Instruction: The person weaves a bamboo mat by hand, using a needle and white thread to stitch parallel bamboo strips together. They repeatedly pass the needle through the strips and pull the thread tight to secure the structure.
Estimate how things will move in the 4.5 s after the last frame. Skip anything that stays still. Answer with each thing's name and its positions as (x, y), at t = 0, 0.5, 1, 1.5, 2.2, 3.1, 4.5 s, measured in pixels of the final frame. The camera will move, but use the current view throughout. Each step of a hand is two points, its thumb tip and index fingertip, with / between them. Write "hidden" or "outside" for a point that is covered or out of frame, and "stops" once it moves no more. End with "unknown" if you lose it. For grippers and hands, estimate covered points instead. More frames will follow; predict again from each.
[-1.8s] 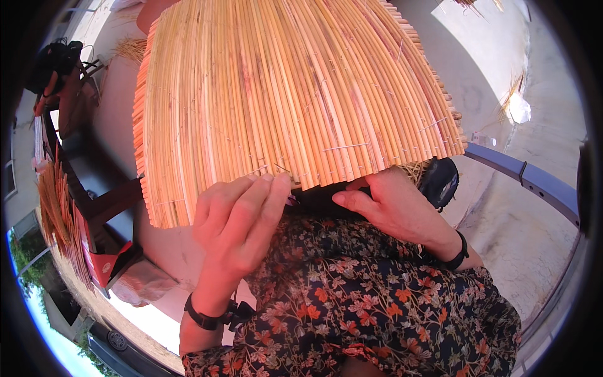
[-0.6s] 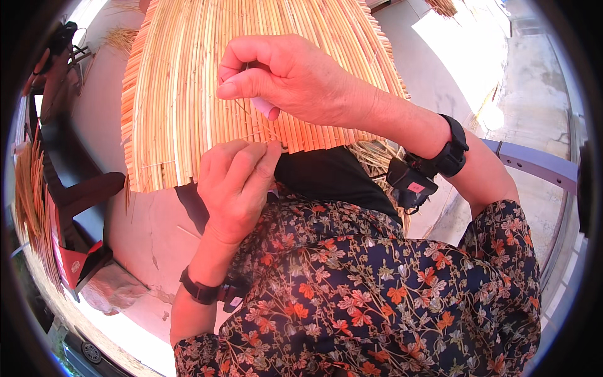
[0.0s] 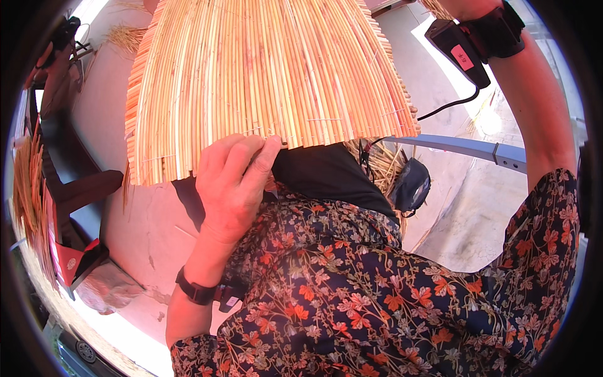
bamboo strip mat: (264, 75) (250, 87) (251, 91) (252, 92) (248, 93) (214, 83) outside
needle with white thread: (262, 115) (277, 121) (278, 133) (281, 132) (283, 132) hidden hidden
left hand: (262, 167)/(274, 139) (246, 153)/(254, 128) (253, 151)/(258, 127) (253, 151)/(258, 128) (248, 149)/(258, 128) (239, 148)/(240, 121) outside
right hand: outside (295, 112)/(298, 108) (299, 121)/(289, 127) (305, 120)/(292, 127) (302, 120)/(307, 120) (268, 107)/(270, 94) outside

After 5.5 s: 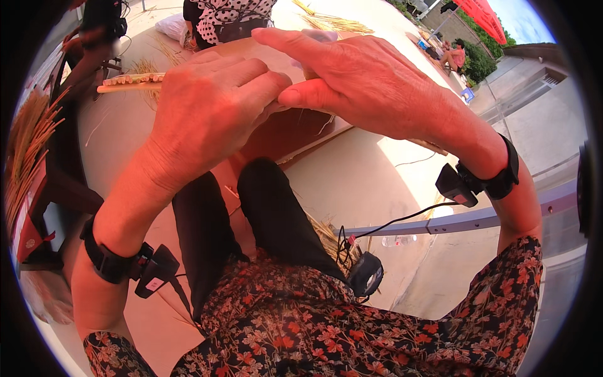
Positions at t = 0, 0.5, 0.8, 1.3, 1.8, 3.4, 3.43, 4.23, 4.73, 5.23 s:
bamboo strip mat: (287, 80) (290, 139) (304, 147) (305, 157) (304, 161) (314, 157) (315, 156) (368, 71) (369, 69) (350, 116)
left hand: (272, 98)/(277, 82) (261, 188)/(274, 160) (270, 196)/(281, 173) (269, 199)/(283, 184) (268, 202)/(283, 187) (270, 190)/(289, 170) (273, 187)/(291, 168) (324, 51)/(329, 35) (324, 51)/(327, 35) (295, 140)/(318, 120)
right hand: (297, 97)/(276, 42) (298, 202)/(291, 183) (279, 219)/(277, 206) (338, 209)/(311, 201) (295, 232)/(286, 240) (328, 207)/(324, 204) (324, 206)/(321, 202) (356, 92)/(337, 86) (356, 88)/(337, 74) (334, 155)/(316, 148)

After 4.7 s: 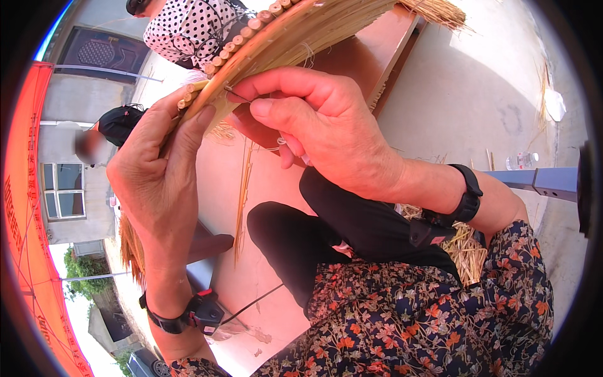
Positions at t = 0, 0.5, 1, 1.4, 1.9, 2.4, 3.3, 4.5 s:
bamboo strip mat: (278, 42) (319, 106) (339, 161) (338, 166) (337, 168) (337, 169) (337, 173) (306, 181)
needle with white thread: (239, 96) hidden hidden hidden hidden hidden (331, 225) (323, 227)
left hand: (200, 110)/(192, 88) (269, 186)/(266, 161) (305, 233)/(313, 212) (313, 233)/(318, 217) (316, 235)/(321, 219) (322, 243)/(327, 228) (325, 247)/(332, 232) (328, 246)/(329, 234)
right hand: (260, 103)/(237, 106) (316, 177)/(297, 178) (354, 226)/(359, 242) (352, 229)/(349, 234) (354, 235)/(364, 255) (356, 220)/(354, 240) (363, 211)/(351, 230) (331, 231)/(334, 222)

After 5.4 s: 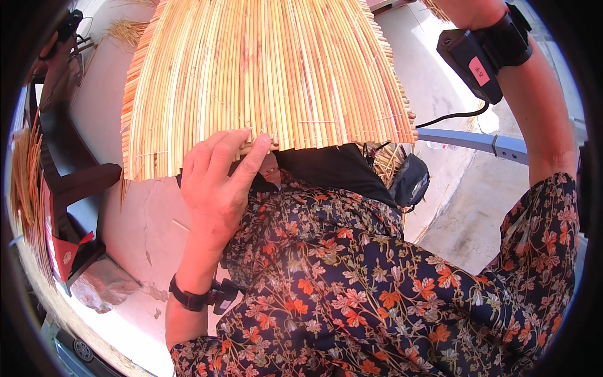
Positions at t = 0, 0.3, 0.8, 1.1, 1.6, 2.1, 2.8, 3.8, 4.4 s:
bamboo strip mat: (259, 75) (258, 86) (253, 93) (255, 96) (248, 97) (241, 97) (238, 96) (225, 74) (236, 63)
needle with white thread: (247, 72) (242, 53) (244, 71) (244, 77) (261, 124) (269, 137) (267, 138) hidden hidden
left hand: (244, 164)/(264, 141) (278, 216)/(271, 191) (260, 158)/(274, 168) (262, 161)/(274, 173) (262, 160)/(276, 174) (265, 161)/(276, 166) (267, 159)/(275, 163) (239, 160)/(235, 140) (244, 144)/(242, 122)

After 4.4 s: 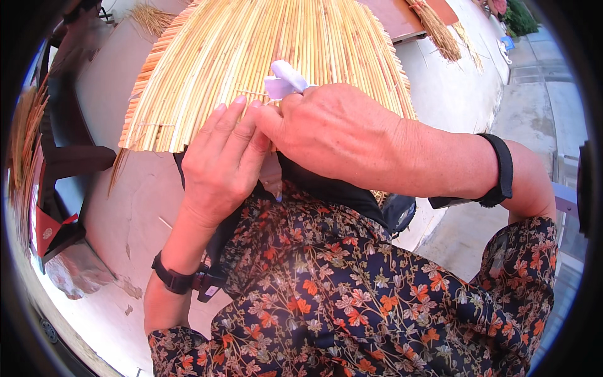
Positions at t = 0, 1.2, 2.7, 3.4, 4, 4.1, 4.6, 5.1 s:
bamboo strip mat: (269, 61) (270, 36) (285, 40) (345, 48) (344, 53) (343, 58) (328, 66) (309, 75)
left hand: (261, 139)/(263, 118) (264, 120)/(274, 92) (276, 126)/(288, 92) (305, 118)/(326, 86) (300, 127)/(321, 88) (302, 136)/(315, 88) (292, 145)/(290, 97) (262, 160)/(271, 117)
right hand: (292, 130)/(287, 118) (299, 108)/(293, 88) (331, 118)/(308, 81) (318, 130)/(311, 117) (347, 140)/(341, 126) (389, 128)/(370, 104) (350, 144)/(343, 132) (369, 158)/(369, 151)

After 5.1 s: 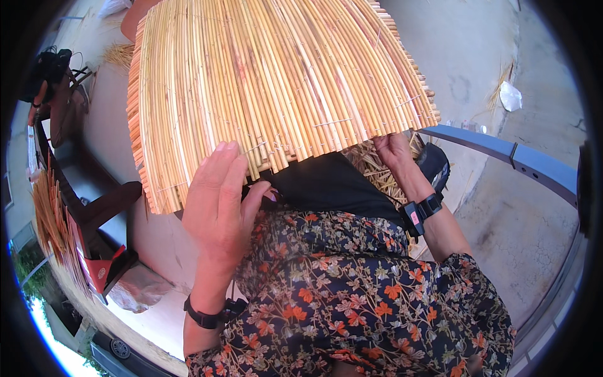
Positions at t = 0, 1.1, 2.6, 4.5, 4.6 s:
bamboo strip mat: (269, 85) (252, 94) outside hidden hidden
left hand: (255, 181)/(240, 152) (268, 183)/(271, 167) unknown
right hand: (381, 124)/(380, 116) (335, 149)/(340, 157) outside unknown

